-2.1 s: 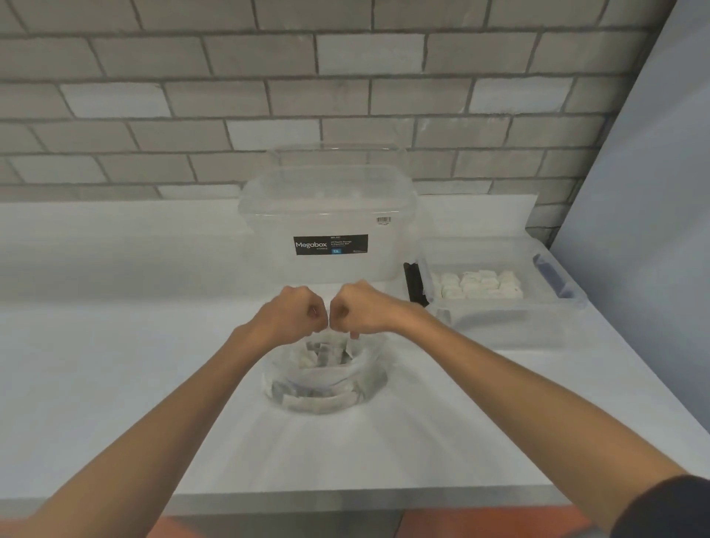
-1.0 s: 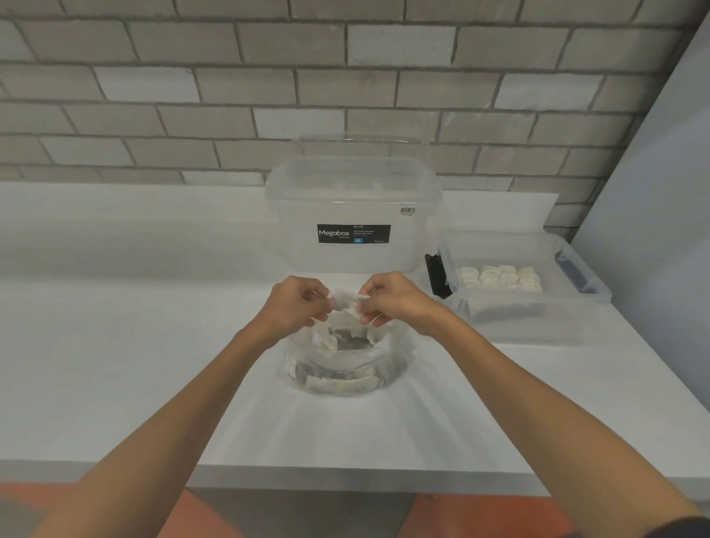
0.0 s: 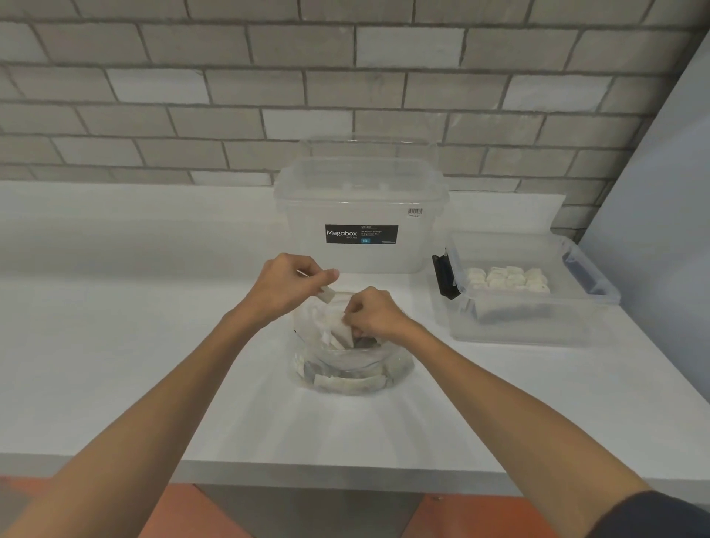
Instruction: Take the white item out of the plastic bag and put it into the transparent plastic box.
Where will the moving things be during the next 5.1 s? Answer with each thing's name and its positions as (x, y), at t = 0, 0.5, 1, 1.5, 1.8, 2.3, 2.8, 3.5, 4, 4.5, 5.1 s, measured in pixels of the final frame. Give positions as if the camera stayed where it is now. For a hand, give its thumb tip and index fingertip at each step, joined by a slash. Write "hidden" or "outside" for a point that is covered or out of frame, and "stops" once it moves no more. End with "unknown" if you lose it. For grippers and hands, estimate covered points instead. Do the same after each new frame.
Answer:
white tea bag sachet: (326, 295) (339, 297) (378, 272) (414, 238) (478, 218) hidden hidden hidden hidden hidden hidden
white tea bag sachet: (343, 333) (369, 312) (408, 276) (447, 241) (505, 222) (529, 255) (533, 270) hidden hidden hidden hidden
left hand: (336, 272)/(327, 285) (346, 284)/(338, 275) (378, 255)/(380, 257) (409, 237)/(409, 225) (479, 203)/(479, 201) (474, 271)/(477, 273) (465, 268)/(468, 272) (453, 219)/(452, 213) (430, 226)/(430, 222) (371, 262)/(373, 266) (354, 320)/(360, 330)
right hand: (354, 318)/(349, 323) (375, 298)/(376, 301) (417, 265)/(412, 266) (455, 229)/(448, 224) (514, 209)/(511, 209) (545, 250)/(530, 249) (547, 260)/(534, 262) (478, 292)/(468, 289) (490, 259)/(483, 258) (394, 240)/(389, 248) (386, 323)/(367, 331)

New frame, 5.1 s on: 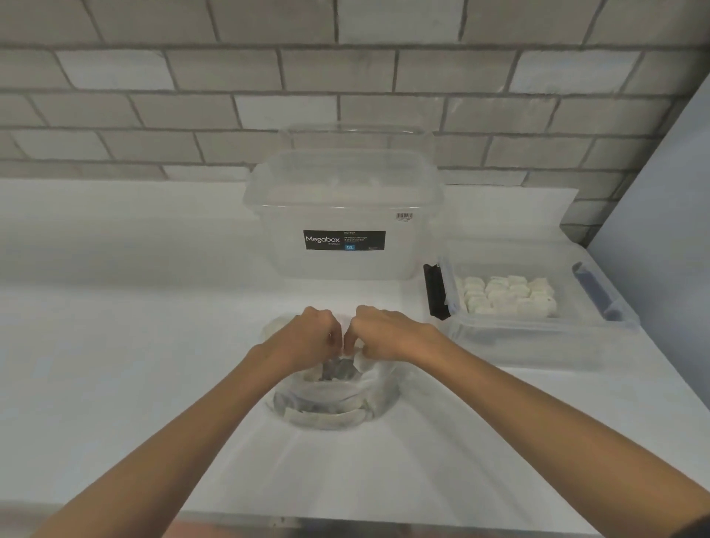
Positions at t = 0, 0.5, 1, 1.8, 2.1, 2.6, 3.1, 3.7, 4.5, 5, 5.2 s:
white tea bag sachet: hidden (353, 334) (365, 315) (409, 271) (459, 244) hidden hidden (542, 291) (519, 303) (484, 316) (485, 322)
white tea bag sachet: hidden hidden hidden (369, 276) (427, 215) (476, 224) (496, 254) (483, 301) hidden hidden hidden
left hand: (332, 344)/(339, 354) (320, 332)/(334, 338) (335, 349)/(345, 333) (355, 262)/(354, 262) (408, 230)/(407, 227) (473, 243)/(461, 241) (508, 223)/(504, 224) (486, 279)/(489, 288) (461, 287)/(461, 288) (483, 260)/(480, 263) (477, 263)/(477, 269)
right hand: (369, 346)/(347, 354) (367, 316)/(358, 324) (379, 294)/(368, 300) (426, 251)/(410, 246) (481, 232)/(462, 224) (492, 225)/(485, 224) (506, 248)/(503, 243) (544, 279)/(543, 279) (526, 290)/(521, 289) (499, 311)/(486, 311) (499, 307)/(487, 310)

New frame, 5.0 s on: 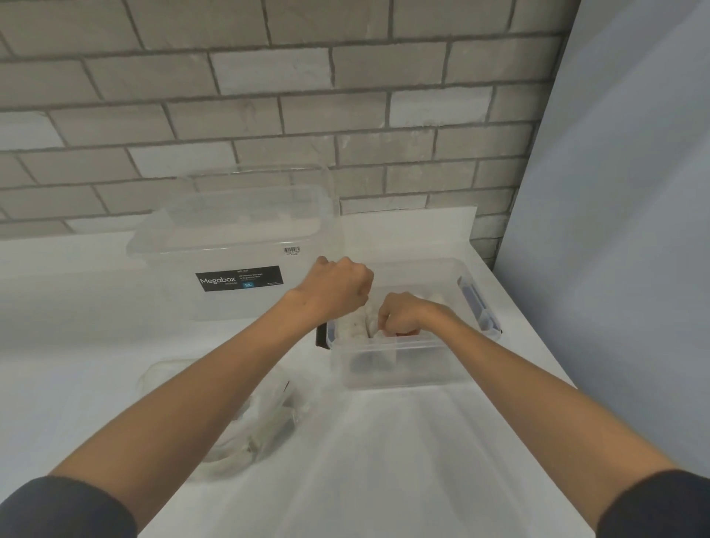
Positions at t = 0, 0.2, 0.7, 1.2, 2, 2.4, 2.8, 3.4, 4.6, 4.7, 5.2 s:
white tea bag sachet: hidden hidden hidden hidden hidden (205, 388) (181, 376) (186, 327) (372, 285) (374, 288) (390, 302)
white tea bag sachet: hidden hidden hidden hidden hidden hidden (182, 414) (232, 343) (401, 333) (401, 334) hidden
left hand: (362, 285)/(363, 288) (355, 289)/(359, 294) (328, 284)/(339, 281) (207, 367)/(211, 375) (185, 386)/(205, 380) (202, 376)/(202, 379) (179, 359)/(179, 365) (184, 314)/(185, 315) (367, 273)/(369, 275) (369, 276)/(371, 277) (384, 297)/(385, 291)
right hand: (392, 332)/(384, 332) (392, 328)/(384, 332) (374, 276)/(362, 283) (236, 339)/(228, 348) (213, 402)/(214, 403) (222, 371)/(216, 378) (199, 418)/(202, 417) (236, 335)/(237, 333) (411, 331)/(402, 331) (411, 331)/(402, 330) (409, 284)/(397, 280)

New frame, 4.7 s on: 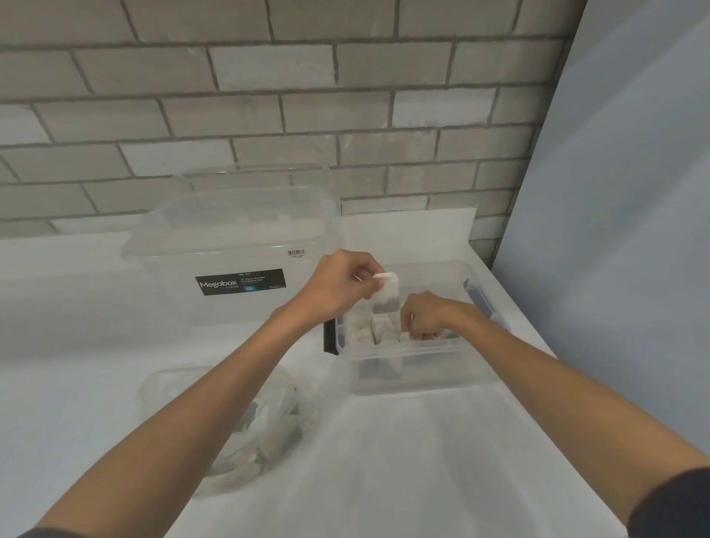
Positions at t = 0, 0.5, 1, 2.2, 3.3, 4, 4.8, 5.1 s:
white tea bag sachet: (385, 293) (399, 307) (416, 336) hidden hidden hidden hidden hidden
white tea bag sachet: hidden hidden hidden hidden hidden (206, 355) (195, 340) (206, 329)
white tea bag sachet: hidden hidden hidden hidden hidden hidden (234, 372) (244, 331)
left hand: (380, 280)/(382, 282) (393, 301)/(394, 295) (396, 304)/(395, 294) (240, 367)/(244, 370) (243, 381)/(246, 365) (211, 357)/(208, 355) (193, 321)/(189, 316) (195, 311)/(203, 319)
right hand: (417, 335)/(408, 333) (419, 288)/(406, 283) (423, 329)/(416, 327) (260, 319)/(252, 326) (277, 364)/(262, 365) (254, 390)/(254, 384) (249, 365)/(241, 361) (255, 322)/(252, 317)

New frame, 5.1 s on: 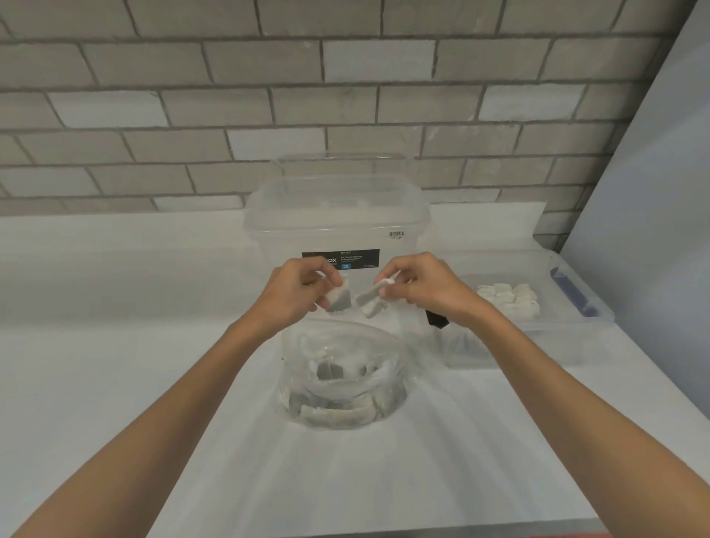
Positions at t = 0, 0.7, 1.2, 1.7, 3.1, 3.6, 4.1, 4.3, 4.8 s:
white tea bag sachet: (338, 295) (446, 277) (504, 260) (504, 272) (537, 264) (539, 262) (540, 301) hidden hidden
white tea bag sachet: (372, 300) (474, 271) (543, 292) (519, 315) hidden hidden hidden hidden hidden
left hand: (329, 279)/(337, 287) (460, 267)/(456, 270) (501, 249)/(509, 251) (501, 262)/(507, 264) (528, 252)/(528, 251) (542, 262)/(531, 259) (528, 269)/(520, 264) (512, 267)/(510, 265) (486, 273)/(491, 270)
right hand: (382, 292)/(378, 287) (473, 249)/(471, 250) (550, 271)/(544, 276) (526, 302)/(516, 306) (538, 284)/(534, 282) (541, 275)/(534, 264) (535, 294)/(534, 292) (532, 311)/(522, 315) (536, 301)/(527, 305)

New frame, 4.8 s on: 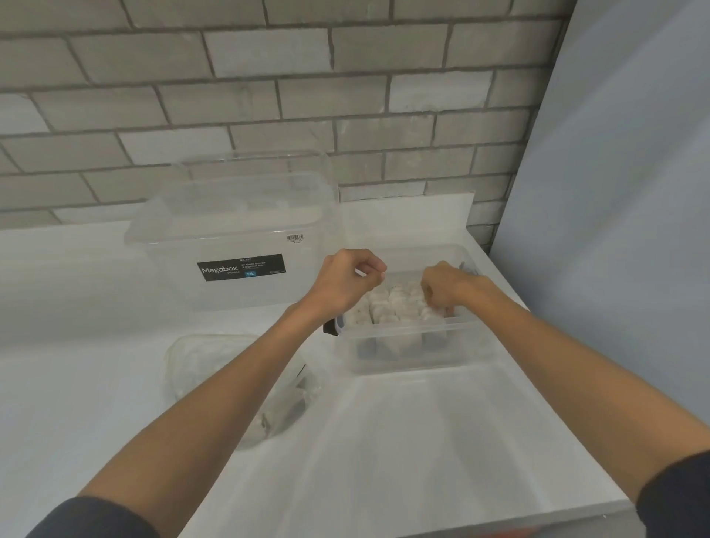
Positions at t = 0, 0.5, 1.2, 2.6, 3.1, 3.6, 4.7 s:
white tea bag sachet: hidden hidden hidden (193, 326) (190, 301) (236, 290) (394, 265)
white tea bag sachet: hidden hidden hidden (207, 326) (223, 279) (228, 262) (444, 304)
left hand: (377, 274)/(384, 271) (272, 285)/(278, 287) (212, 367)/(235, 359) (203, 306)/(206, 299) (174, 282)/(187, 285) (239, 265)/(237, 268) (387, 253)/(398, 249)
right hand: (443, 298)/(436, 302) (312, 257)/(312, 266) (251, 360)/(245, 371) (233, 324)/(223, 325) (246, 299)/(245, 294) (254, 277)/(261, 265) (455, 280)/(442, 283)

